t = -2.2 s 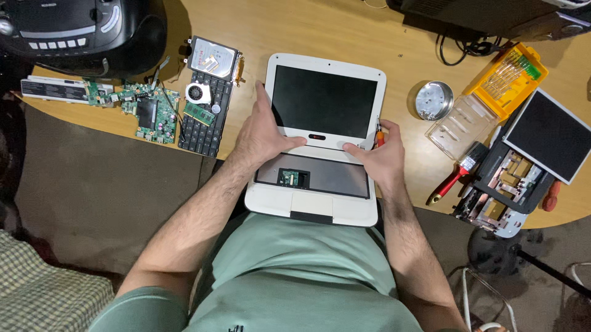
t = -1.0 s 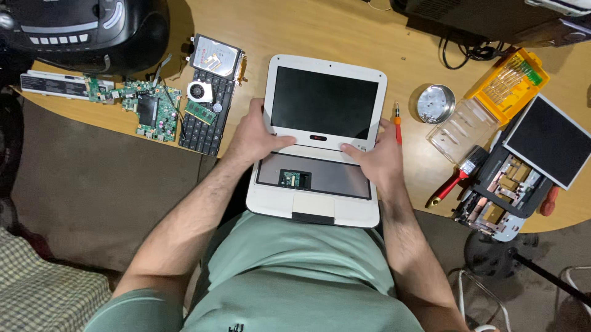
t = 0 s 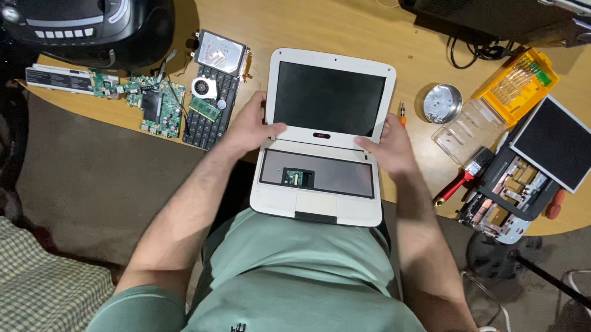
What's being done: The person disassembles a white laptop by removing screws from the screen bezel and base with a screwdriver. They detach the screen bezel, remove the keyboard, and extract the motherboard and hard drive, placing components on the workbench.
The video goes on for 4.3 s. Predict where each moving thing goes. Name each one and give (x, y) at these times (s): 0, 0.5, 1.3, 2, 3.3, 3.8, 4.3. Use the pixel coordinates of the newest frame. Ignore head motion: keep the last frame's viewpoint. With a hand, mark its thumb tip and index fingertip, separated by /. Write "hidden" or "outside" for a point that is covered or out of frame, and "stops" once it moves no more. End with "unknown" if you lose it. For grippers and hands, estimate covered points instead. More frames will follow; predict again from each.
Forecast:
left hand: (285, 126)/(275, 100) (269, 132)/(272, 105) (282, 104)/(291, 80) (282, 81)/(289, 81) (285, 48)/(289, 44) stops
right hand: (358, 141)/(372, 115) (368, 152)/(373, 127) (379, 115)/(382, 100) (384, 102)/(388, 94) (395, 75)/(391, 68) stops

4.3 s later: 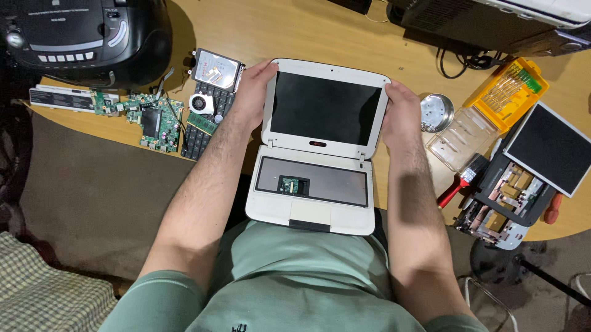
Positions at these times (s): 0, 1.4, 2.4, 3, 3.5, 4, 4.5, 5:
white laptop: (318, 147) (316, 146) (316, 148) (316, 146) (317, 147) (316, 171) (317, 173) (319, 175)
left hand: (277, 66)/(283, 57) (313, 60)/(323, 64) (319, 68)/(316, 72) (308, 58)/(310, 64) (283, 70)/(285, 61) (283, 134)/(278, 121) (358, 147)/(355, 139) (385, 147)/(382, 144)
right hand: (388, 86)/(383, 80) (337, 70)/(336, 68) (324, 68)/(322, 69) (333, 68)/(332, 70) (371, 87)/(373, 74) (369, 150)/(378, 137) (377, 149)/(384, 139) (386, 150)/(388, 144)

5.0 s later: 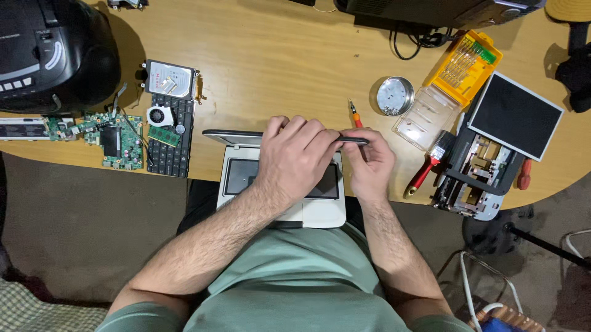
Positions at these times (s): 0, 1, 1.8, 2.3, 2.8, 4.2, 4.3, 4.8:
white laptop: (282, 174) (279, 174) (276, 170) (285, 150) (284, 141) (278, 131) stops
red and orange screwdriver: (356, 120) (356, 120) (356, 120) (356, 120) (356, 120) (374, 100) (367, 94) (357, 82)
left hand: (338, 138)/(334, 136) (224, 133)/(224, 122) (217, 126)/(222, 116) (220, 118)/(229, 114) (221, 116)/(224, 106) (216, 120)/(215, 103) (215, 120)/(218, 106) (214, 120)/(222, 110)
right hand: (347, 140)/(349, 134) (232, 133)/(225, 126) (241, 126)/(239, 123) (331, 189)/(355, 163) (326, 188)/(327, 168) (366, 94)/(373, 100) (354, 90)/(367, 95) (355, 79)/(356, 79)

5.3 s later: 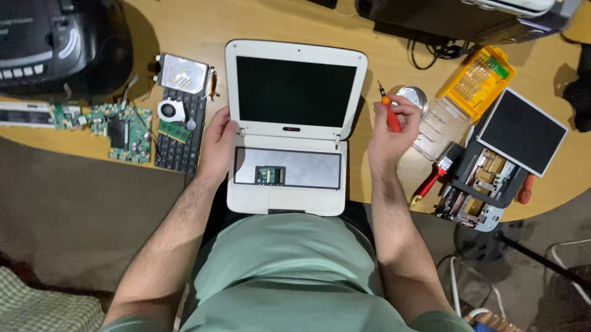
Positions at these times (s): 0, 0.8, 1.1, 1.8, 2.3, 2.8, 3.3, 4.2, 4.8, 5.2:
red and orange screwdriver: (390, 112) (321, 161) (326, 164) (329, 168) (304, 163) (305, 167) (301, 169) (293, 171) (294, 171) (318, 155)
left hand: (234, 122)/(238, 105) (298, 154)/(295, 144) (301, 157)/(299, 145) (273, 153)/(273, 151) (278, 165)/(278, 160) (279, 166)/(277, 164) (278, 164)/(276, 163) (280, 164)/(276, 162) (280, 164)/(276, 160) (260, 141)/(258, 138)
right hand: (380, 101)/(393, 112) (316, 158)/(328, 159) (320, 162)/(331, 163) (324, 164)/(337, 160) (302, 159)/(317, 150) (302, 164)/(316, 156) (297, 166)/(310, 160) (290, 170)/(300, 159) (292, 171)/(300, 160) (314, 149)/(333, 142)

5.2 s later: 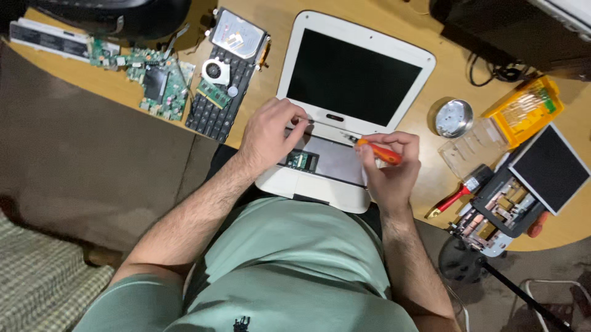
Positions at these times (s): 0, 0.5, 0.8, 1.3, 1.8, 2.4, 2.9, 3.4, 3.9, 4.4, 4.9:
red and orange screwdriver: (376, 150) (465, 105) (462, 93) (462, 86) stops
left hand: (306, 123)/(304, 120) (425, 62)/(434, 30) (424, 59)/(421, 58) (423, 62)/(423, 57) stops
right hand: (364, 143)/(386, 139) (458, 97)/(479, 97) (454, 83)/(477, 83) (454, 78)/(474, 75) (449, 77)/(468, 75) (452, 78)/(470, 77) stops

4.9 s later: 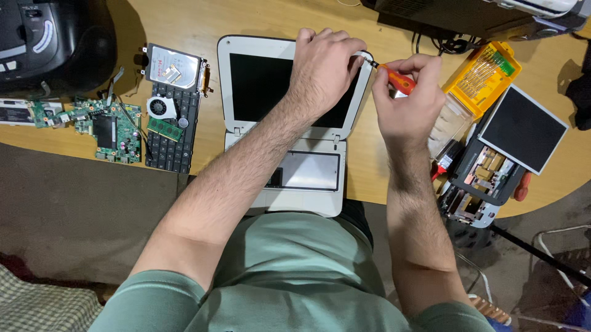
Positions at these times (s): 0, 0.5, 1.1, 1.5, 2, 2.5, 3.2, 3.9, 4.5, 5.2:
right hand: (384, 67)/(399, 67) (385, 67)/(401, 69) (383, 68)/(398, 68) (382, 79)/(388, 70) (381, 75)/(396, 70) (380, 77)/(400, 69) (390, 65)/(402, 81) (384, 80)/(400, 89) (377, 83)/(398, 71) (382, 79)/(399, 88)

